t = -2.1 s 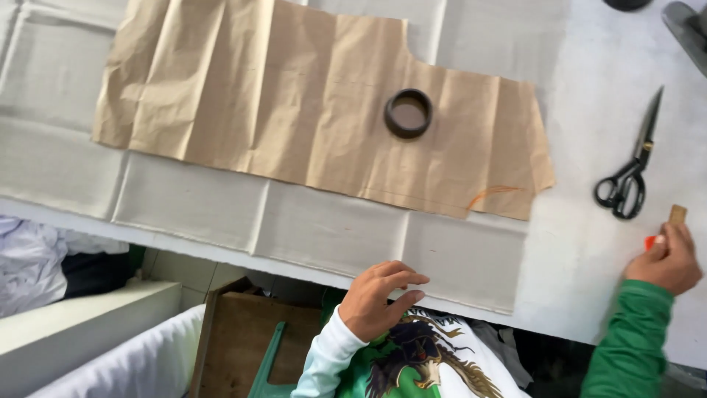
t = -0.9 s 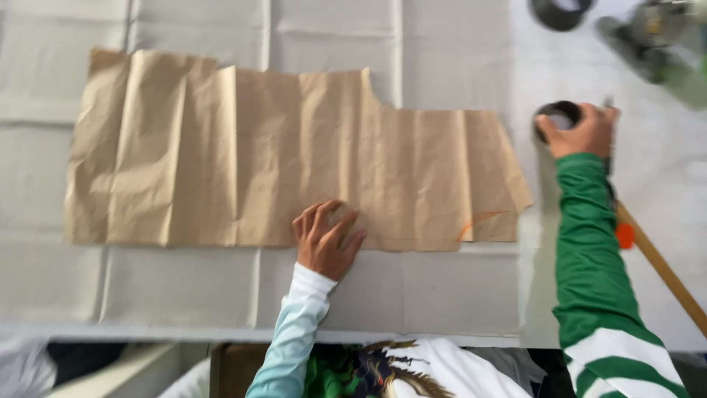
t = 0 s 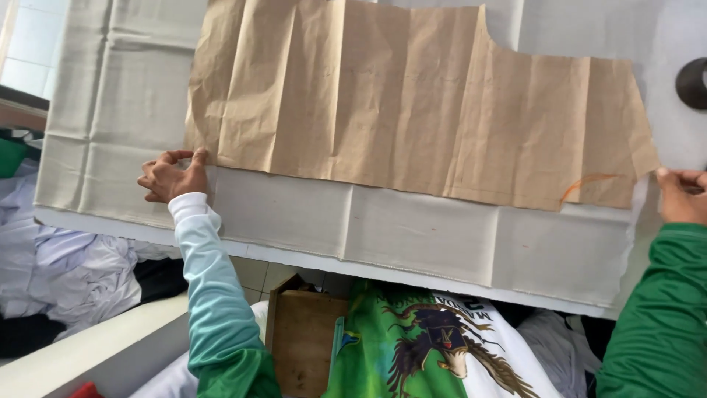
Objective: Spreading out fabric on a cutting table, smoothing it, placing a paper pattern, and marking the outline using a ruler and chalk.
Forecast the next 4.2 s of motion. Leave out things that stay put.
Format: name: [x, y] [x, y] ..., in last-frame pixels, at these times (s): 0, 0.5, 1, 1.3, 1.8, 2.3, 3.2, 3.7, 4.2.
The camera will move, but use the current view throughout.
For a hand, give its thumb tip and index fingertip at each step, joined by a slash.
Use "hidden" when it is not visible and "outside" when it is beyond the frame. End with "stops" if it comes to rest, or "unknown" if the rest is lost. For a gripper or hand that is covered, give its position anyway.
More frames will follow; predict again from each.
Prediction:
brown paper pattern: [414, 105] [401, 111] [400, 112] [402, 109] [412, 117] [420, 136] [404, 136] [405, 141] [417, 135]
left hand: [203, 150]/[189, 156] [191, 150]/[188, 154] [181, 146]/[172, 143] [181, 142]/[172, 139] [181, 146]/[173, 143] [197, 163]/[188, 166] [198, 164]/[189, 164] [199, 168]/[192, 166] [213, 171]/[207, 168]
right hand: [662, 167]/[672, 172] [647, 171]/[661, 175] [646, 170]/[654, 178] [638, 170]/[649, 178] [657, 173]/[669, 179] [653, 209]/[664, 217] unknown

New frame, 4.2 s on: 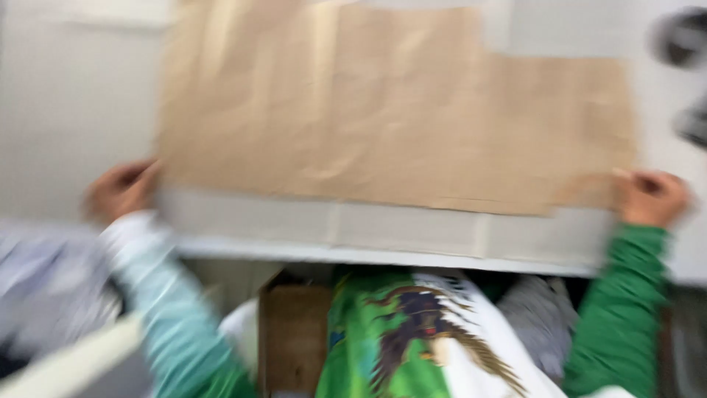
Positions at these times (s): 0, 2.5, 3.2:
brown paper pattern: [387, 113] [372, 138] [374, 129]
right hand: [645, 170]/[664, 168] [609, 187]/[647, 176] [603, 186]/[642, 173]

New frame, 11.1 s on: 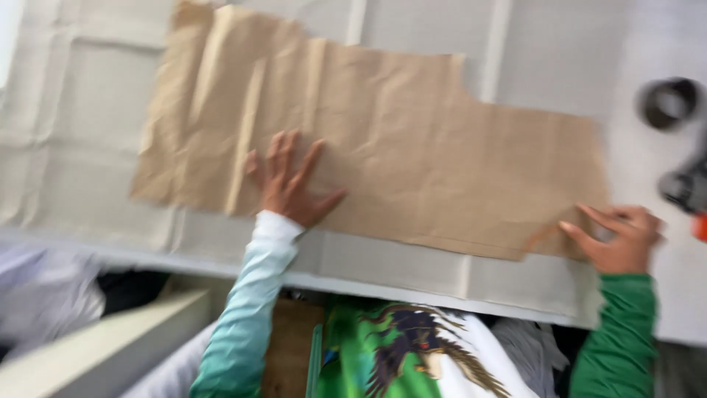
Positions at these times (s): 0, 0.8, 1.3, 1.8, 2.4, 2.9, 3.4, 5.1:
small dark ring weight: [668, 104] [554, 87] [483, 77] [263, 104] [257, 111] stops
left hand: [349, 196]/[326, 148] [343, 201]/[313, 151] [343, 198]/[316, 147] [332, 197]/[308, 150] [341, 203]/[314, 146] [348, 200]/[327, 146] [400, 196]/[388, 152] [498, 226]/[519, 193]

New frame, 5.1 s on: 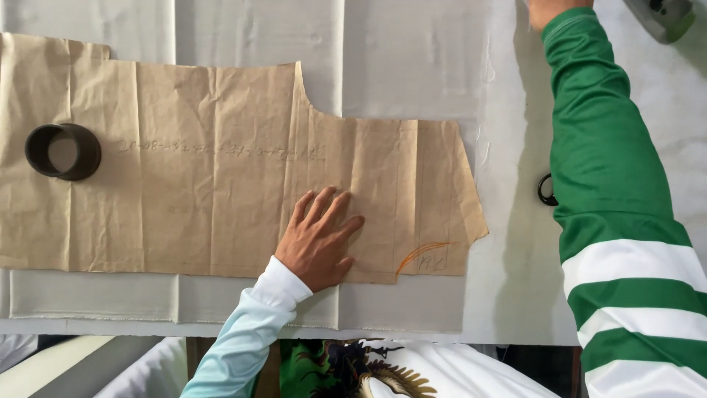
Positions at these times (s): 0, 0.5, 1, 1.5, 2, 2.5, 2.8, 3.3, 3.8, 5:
large dark ring weight: hidden hidden [534, 32] [262, 154] [264, 170] [270, 174] stops
left hand: [344, 258]/[356, 224] [350, 266]/[361, 226] [355, 256]/[368, 204] [361, 239]/[364, 213] [367, 236]/[374, 219] [356, 265]/[366, 230] [355, 255]/[376, 231] [428, 254]/[434, 227] [429, 253]/[435, 228] [479, 302]/[495, 296]

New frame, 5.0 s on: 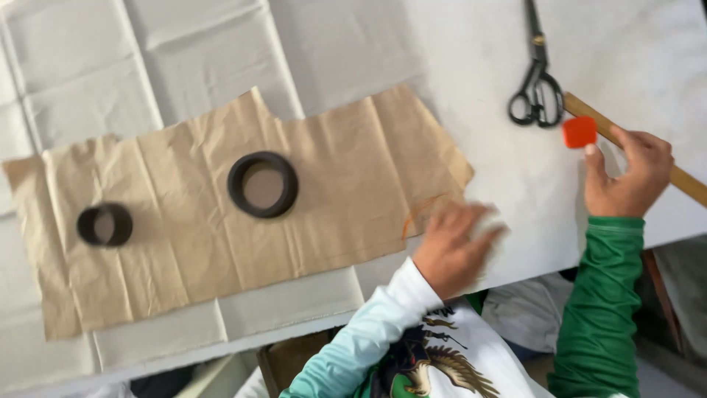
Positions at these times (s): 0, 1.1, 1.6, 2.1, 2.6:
orange tailor's chalk: [579, 132] [579, 132] [577, 150] [701, 152] [686, 218]
left hand: [480, 232]/[492, 221] [415, 331]/[411, 313] [453, 310]/[432, 298] [505, 286]/[484, 277] [496, 329]/[490, 315]
right hand: [583, 144]/[608, 127] [546, 171]/[560, 165] [563, 156]/[577, 136] outside [641, 199]/[669, 207]

